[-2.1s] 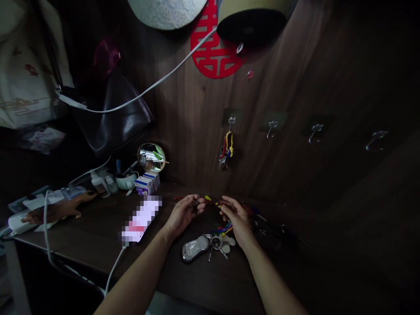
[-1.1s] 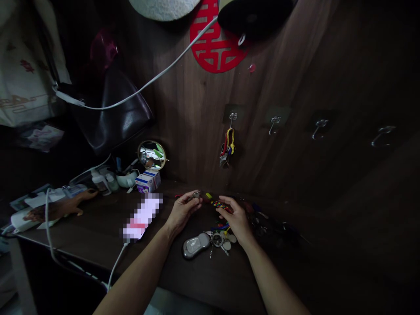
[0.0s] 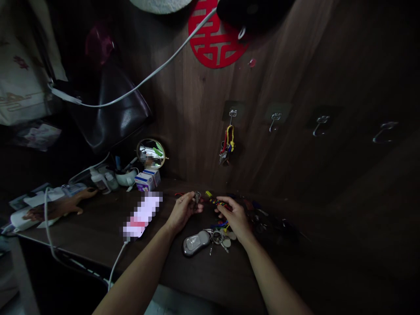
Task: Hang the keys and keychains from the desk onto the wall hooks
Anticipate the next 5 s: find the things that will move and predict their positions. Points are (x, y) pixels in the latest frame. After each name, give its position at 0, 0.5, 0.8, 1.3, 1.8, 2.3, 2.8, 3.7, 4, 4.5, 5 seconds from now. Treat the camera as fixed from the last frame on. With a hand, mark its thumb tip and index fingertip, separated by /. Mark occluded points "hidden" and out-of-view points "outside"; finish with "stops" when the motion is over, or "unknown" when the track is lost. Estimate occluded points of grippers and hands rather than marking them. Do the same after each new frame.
multicolored braided cord keychain: (218, 204) (218, 196) (218, 185) (218, 158) (234, 136) (238, 147) (232, 151) stops
silver key on a red string: (179, 194) (179, 194) (179, 194) (179, 194) (179, 194) (179, 194) (179, 194) (179, 194) (179, 194) (189, 199) (209, 203)
left hand: (196, 193)/(198, 197) (196, 194)/(201, 192) (203, 200)/(203, 195) (202, 198)/(206, 198) (202, 197)/(206, 198) (202, 198)/(205, 198) (202, 198)/(205, 197) (175, 188)/(176, 184) (177, 198)/(182, 186) (188, 200)/(192, 200) (208, 202)/(205, 197)
right hand: (217, 204)/(217, 199) (230, 194)/(228, 192) (230, 182)/(226, 182) (226, 151)/(224, 152) (240, 118)/(242, 117) (242, 141)/(245, 138) (232, 164)/(235, 164) (224, 206)/(223, 205) (221, 212)/(217, 213) (220, 211)/(216, 212) (216, 209)/(210, 201)

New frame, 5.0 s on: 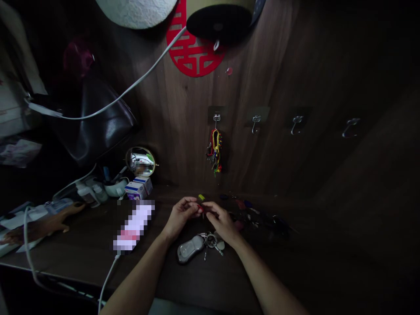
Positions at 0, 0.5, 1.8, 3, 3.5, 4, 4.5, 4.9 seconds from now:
silver key on a red string: (200, 207) (198, 207) (198, 206) (211, 203) (214, 141) stops
left hand: (198, 206)/(196, 201) (189, 201)/(187, 197) (186, 199)/(185, 195) (199, 208)/(198, 204) (197, 205)/(197, 204) stops
right hand: (207, 213)/(201, 205) (206, 211)/(204, 205) (208, 206)/(211, 206) (212, 191)/(212, 189) (216, 134)/(217, 134) (218, 130)/(219, 129) (221, 150)/(221, 149) (226, 178)/(226, 178)

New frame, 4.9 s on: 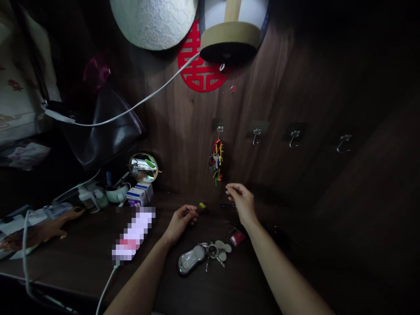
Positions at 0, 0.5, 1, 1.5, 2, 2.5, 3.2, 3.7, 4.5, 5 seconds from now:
small yellow-capped keys: (203, 206) (203, 206) (203, 206) (204, 218) (203, 215) (202, 222) (216, 212) (252, 157) (253, 155) (254, 153)
left hand: (197, 212)/(196, 210) (197, 212)/(196, 211) (198, 213)/(197, 211) (206, 226)/(205, 216) (202, 215)/(204, 220) (204, 216)/(207, 229) (201, 212)/(201, 229) (203, 212)/(201, 226) stops
right hand: (228, 187)/(228, 187) (216, 216)/(210, 213) (209, 221)/(203, 214) (212, 217)/(207, 215) (211, 215)/(208, 211) (208, 214)/(206, 217) (223, 206)/(222, 208) (259, 152)/(258, 155) (259, 153)/(258, 155) (253, 196)/(252, 199)

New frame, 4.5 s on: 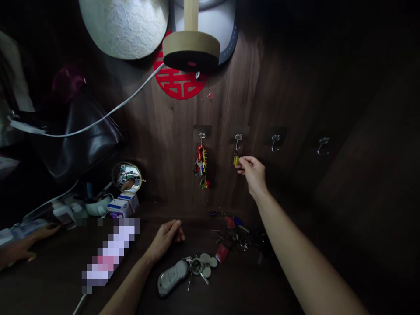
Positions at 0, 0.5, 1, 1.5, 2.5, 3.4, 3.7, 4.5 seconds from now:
key ring with red rectangular tag: (222, 252) (222, 252) (222, 252) (222, 252) (219, 246) (219, 209) (223, 215) (230, 224)
left hand: (182, 220)/(182, 234) (182, 222)/(182, 235) (187, 225)/(186, 235) (212, 249)/(212, 247) (220, 253)/(222, 249) (218, 213)/(214, 209) (215, 217)/(211, 213) (232, 227)/(231, 230)
right hand: (240, 158)/(240, 160) (236, 203)/(237, 206) (243, 226)/(241, 229) (242, 229)/(238, 233) (239, 237)/(235, 235) (240, 232)/(232, 222) (247, 220)/(244, 223) (242, 223)/(233, 220)

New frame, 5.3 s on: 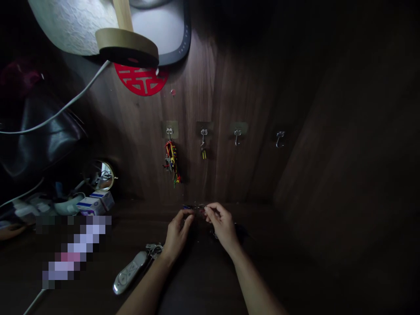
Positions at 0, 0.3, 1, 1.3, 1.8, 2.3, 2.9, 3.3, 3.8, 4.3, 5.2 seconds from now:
key ring with red rectangular tag: (201, 212) (220, 196) (229, 156) (230, 159) (228, 167) stops
key ring with blue fob: (211, 212) (211, 212) (211, 212) (211, 212) (211, 212) (211, 212) (211, 212) (218, 217) (204, 218) (201, 222) (199, 221)
left hand: (192, 217)/(193, 214) (197, 223)/(200, 222) (200, 231)/(205, 230) (200, 231)/(204, 231) (199, 232)/(204, 231) (188, 224)/(195, 222) (190, 225)/(196, 223) (193, 227)/(200, 225) (200, 227)/(201, 220) (194, 217)/(196, 219) (191, 216)/(195, 214)
right hand: (206, 208)/(205, 211) (226, 187)/(225, 190) (239, 147)/(239, 150) (239, 153)/(239, 154) (236, 181)/(235, 182) (223, 206)/(222, 207) (213, 218)/(207, 212) (217, 217)/(213, 216) (204, 219)/(203, 218) (202, 221)/(200, 218) (202, 218)/(204, 216)

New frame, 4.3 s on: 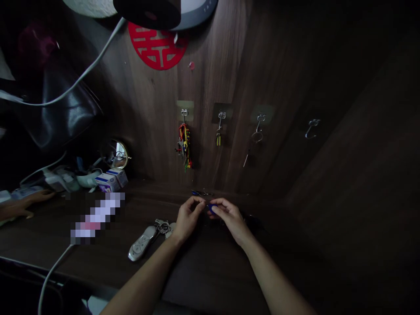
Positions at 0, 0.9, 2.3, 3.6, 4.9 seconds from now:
key ring with blue fob: (211, 207) (209, 206) (252, 146) stops
left hand: (205, 202)/(206, 204) (202, 200)/(205, 200) (208, 214)/(213, 214) (196, 208)/(199, 208) (206, 199)/(205, 196)
right hand: (213, 207)/(210, 204) (213, 204)/(214, 202) (258, 141)/(262, 140) (219, 200)/(215, 199) (217, 205)/(212, 201)

